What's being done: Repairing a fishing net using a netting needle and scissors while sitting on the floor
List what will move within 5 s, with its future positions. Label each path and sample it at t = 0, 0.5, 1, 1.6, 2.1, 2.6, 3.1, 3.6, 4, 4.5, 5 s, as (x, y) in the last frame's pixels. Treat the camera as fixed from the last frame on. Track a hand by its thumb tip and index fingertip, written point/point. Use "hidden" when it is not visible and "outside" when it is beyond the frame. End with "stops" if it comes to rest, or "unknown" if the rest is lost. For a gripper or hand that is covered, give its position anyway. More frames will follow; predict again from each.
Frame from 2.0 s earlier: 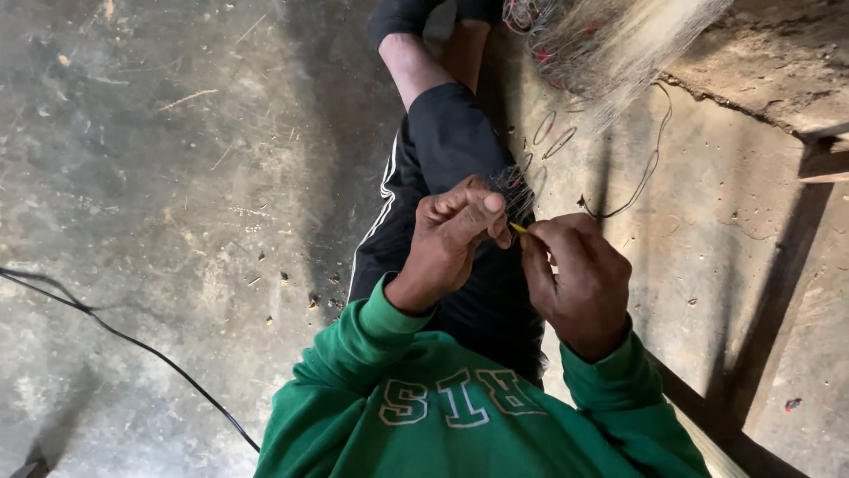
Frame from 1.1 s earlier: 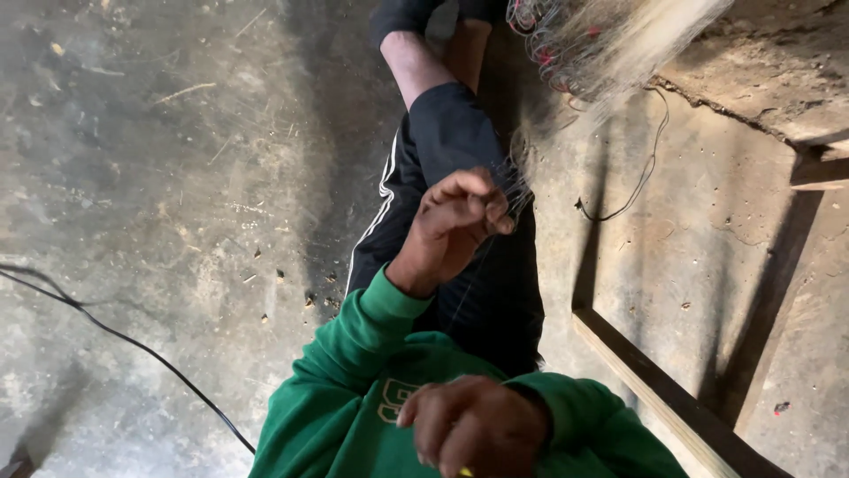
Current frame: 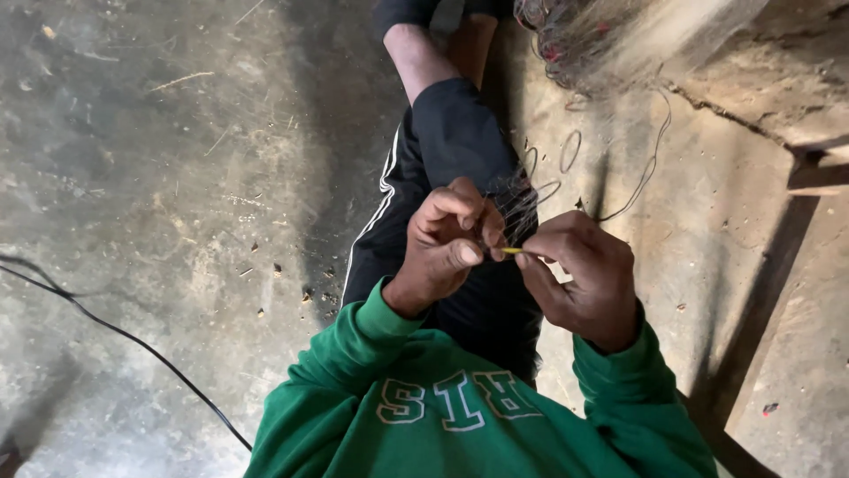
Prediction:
yellow netting needle: (517, 251) (498, 251) (490, 244) (770, 205) (788, 255) (800, 287) (544, 194) (528, 210) (519, 215) (796, 240) (662, 263)
fishing net: (630, 53) (637, 45) (648, 34) (643, 51) (640, 48) (635, 42) (631, 42) (627, 58) (608, 73) (623, 63) (648, 47)
left hand: (478, 251)/(473, 211) (469, 229)/(478, 212) (475, 202)/(491, 219) (505, 224)/(496, 222) (461, 202)/(447, 170) (457, 203)/(429, 168) (458, 211)/(437, 169) (447, 209)/(436, 166) (435, 212)/(433, 167) (449, 211)/(449, 193) (511, 207)/(494, 187)
right hand: (519, 246)/(521, 251) (503, 253)/(502, 234) (499, 234)/(491, 231) (807, 261)/(768, 224) unknown

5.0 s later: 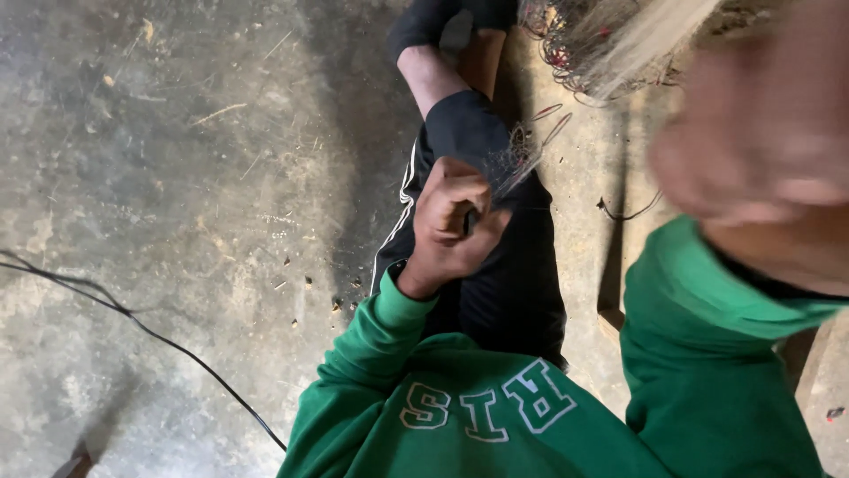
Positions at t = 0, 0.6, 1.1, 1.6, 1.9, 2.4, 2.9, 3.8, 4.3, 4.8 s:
yellow netting needle: (649, 254) (562, 281) (474, 250) (419, 229) (410, 234) (399, 231) (400, 241) stops
blue-handled scissors: hidden hidden hidden hidden (458, 235) (467, 253) (478, 277) (475, 331) (519, 444) (518, 424)
fishing net: (621, 50) (613, 68) (646, 60) (596, 76) (595, 89) (585, 76) (584, 95) (573, 99) (583, 87) (581, 84)
left hand: (507, 210)/(488, 192) (433, 177)/(459, 181) (372, 205)/(442, 189) (354, 180)/(422, 205) (337, 173)/(409, 209) (315, 170)/(403, 214) (309, 215)/(419, 250) (313, 191)/(401, 243) (308, 177)/(399, 231) (309, 187)/(403, 241)
right hand: (845, 173)/(804, 192) (644, 291)/(581, 284) (517, 268)/(495, 256) (434, 277)/(427, 257) (459, 248)/(458, 234) (459, 232)/(458, 230) (479, 266)/(471, 268) (468, 322)/(470, 319) (530, 437)/(496, 433) (533, 424)/(502, 416)

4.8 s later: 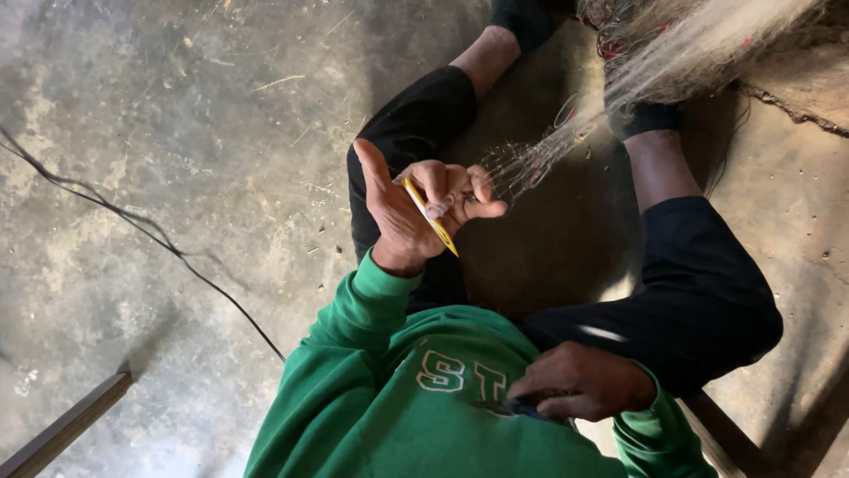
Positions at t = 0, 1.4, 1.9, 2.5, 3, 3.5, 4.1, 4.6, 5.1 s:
yellow netting needle: (430, 216) (431, 230) (447, 221) (494, 222) (478, 174) (519, 272) stops
blue-handled scissors: (523, 408) (513, 275) (528, 248) (513, 283) stops
fishing net: (643, 69) (639, 80) (660, 69) (708, 53) (697, 60) (705, 47) (733, 40) (745, 45) (748, 43)
left hand: (355, 146)/(436, 209) (345, 172)/(433, 236) (406, 152)/(452, 199) (531, 179)/(527, 169) (484, 115)/(468, 124) (464, 130)/(460, 111) (480, 159)/(479, 147) (479, 179)/(490, 156) (463, 178)/(464, 153)
right hand: (538, 410)/(508, 398) (524, 311)/(503, 283) (531, 268)/(538, 251) (597, 198)/(551, 191) (607, 228)/(605, 227) (588, 193)/(580, 193) (488, 194)/(493, 191) (475, 218)/(482, 216) (471, 228)/(482, 227)

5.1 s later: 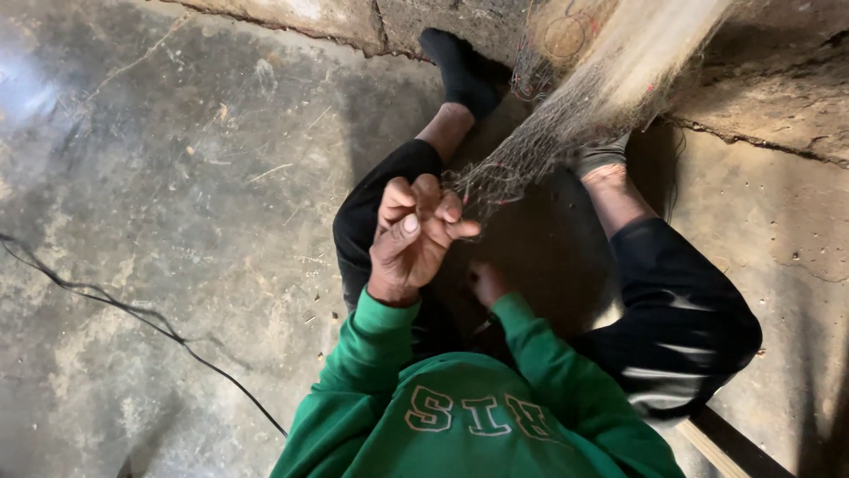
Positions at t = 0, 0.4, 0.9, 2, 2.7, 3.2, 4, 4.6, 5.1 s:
fishing net: (604, 93) (604, 95) (612, 89) (598, 94) (582, 108) (564, 120) (579, 115) (587, 110) (591, 113)
metal ring with red sleeve: hidden (533, 234) (475, 235) (501, 251) (486, 273) (483, 275) (498, 274) (487, 254) (501, 292)
left hand: (415, 224)/(411, 203) (451, 241)/(470, 245) (455, 221)/(476, 233) (488, 256)/(489, 274) (471, 277)/(469, 285) (467, 293)/(469, 291) (489, 280)/(484, 293) (470, 241)/(475, 262) (456, 247)/(468, 247)
right hand: (456, 276)/(467, 274) (563, 225)/(549, 232) (520, 243)/(495, 237) (521, 250)/(523, 268) (485, 278)/(485, 291) (485, 290)/(493, 295) (494, 277)/(517, 296) (513, 259)/(522, 282) (530, 293)/(506, 287)

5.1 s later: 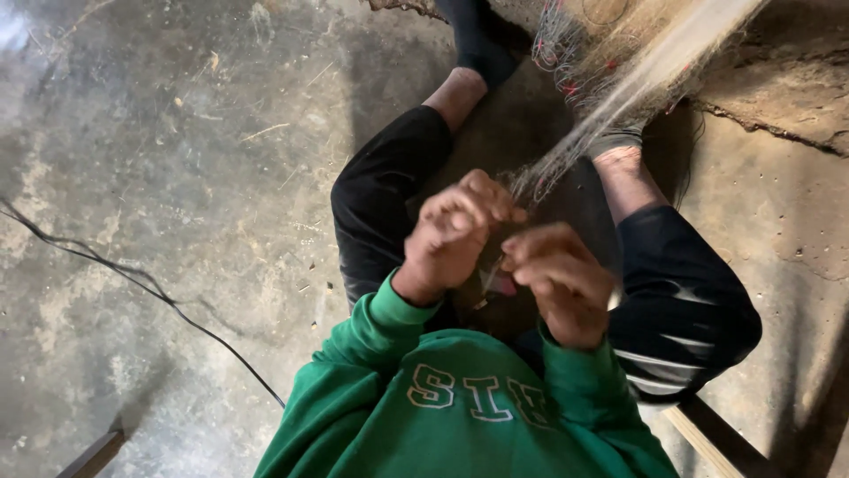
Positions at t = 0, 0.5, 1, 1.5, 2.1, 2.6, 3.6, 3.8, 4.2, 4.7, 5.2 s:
fishing net: (630, 86) (623, 87) (615, 94) (621, 96) (623, 96) (640, 73) (677, 41) (677, 42) (673, 40) (667, 45) (654, 46)
metal ring with red sleeve: (511, 275) (533, 271) (522, 254) (510, 240) (510, 245) (504, 240) (559, 213) (556, 217) (536, 209) stops
left hand: (467, 224)/(479, 226) (443, 218)/(438, 189) (471, 237)/(456, 213) (486, 253)/(468, 240) (495, 249)/(482, 234) (517, 242)/(523, 207) (533, 232)/(559, 237) (524, 228)/(546, 247) (516, 209)/(527, 241) (524, 218)/(526, 250) (524, 220)/(535, 246)
right hand: (542, 278)/(517, 270) (550, 245)/(560, 239) (540, 225)/(548, 224) (540, 211)/(543, 217) (530, 215)/(533, 219) (522, 207)/(526, 206) (590, 205)/(571, 197) (581, 212)/(562, 204) (560, 213)/(549, 205) (558, 213)/(543, 211) (566, 211)/(549, 201)

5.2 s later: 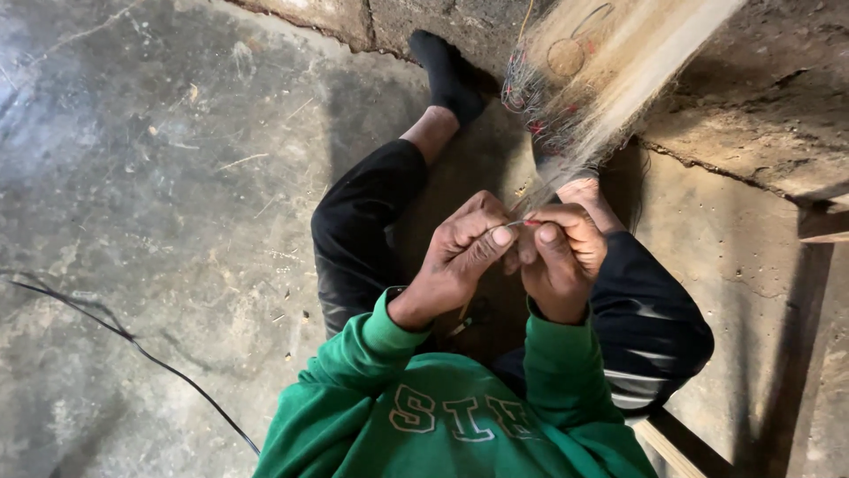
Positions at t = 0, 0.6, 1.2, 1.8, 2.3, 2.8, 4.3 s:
fishing net: (610, 86) (603, 88) (602, 93) (600, 97) (610, 102) (584, 102) (572, 138)
metal ring with red sleeve: (519, 226) (511, 224) (507, 234) (507, 235) (484, 235) (391, 222) hidden
left hand: (508, 233)/(518, 257) (497, 235)/(507, 257) (493, 225)/(502, 255) (502, 231)/(489, 259) (453, 219)/(464, 245) (348, 199)/(348, 209) (411, 183)/(414, 171)
right hand: (542, 228)/(527, 220) (538, 225)/(524, 221) (531, 230)/(519, 226) (516, 231)/(508, 235) (600, 238)/(578, 221) (524, 187)/(510, 189) (694, 249)/(674, 244)

